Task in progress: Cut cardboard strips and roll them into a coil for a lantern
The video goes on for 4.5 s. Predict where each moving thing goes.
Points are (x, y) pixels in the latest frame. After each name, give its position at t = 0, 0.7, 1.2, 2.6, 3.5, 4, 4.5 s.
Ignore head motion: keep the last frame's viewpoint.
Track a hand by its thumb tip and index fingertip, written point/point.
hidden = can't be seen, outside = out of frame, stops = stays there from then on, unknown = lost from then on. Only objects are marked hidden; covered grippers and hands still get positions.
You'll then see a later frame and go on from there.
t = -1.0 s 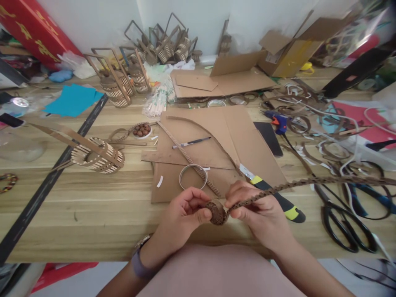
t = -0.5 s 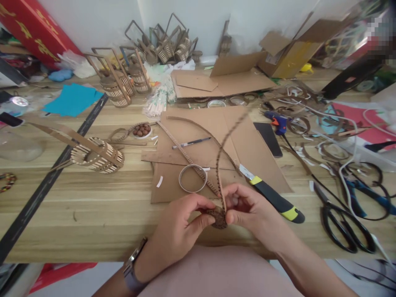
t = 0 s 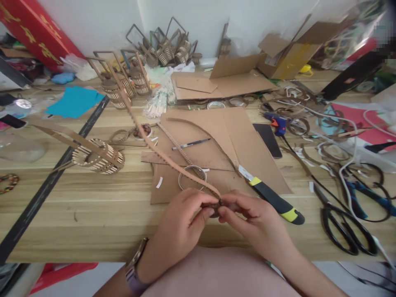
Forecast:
coiled corrugated cardboard strip: (216, 207) (214, 200) (214, 208) (214, 198) (214, 196) (215, 195) (215, 205)
left hand: (209, 207)/(214, 203) (210, 202)/(212, 207) (208, 214)/(215, 222) (210, 197)/(215, 195) (210, 204)/(214, 192) (210, 199)/(215, 194) (201, 207)/(208, 210)
right hand: (220, 205)/(216, 214) (217, 201)/(221, 215) (218, 206)/(216, 217) (216, 198)/(223, 215) (218, 198)/(219, 210) (218, 196)/(223, 211) (220, 206)/(214, 208)

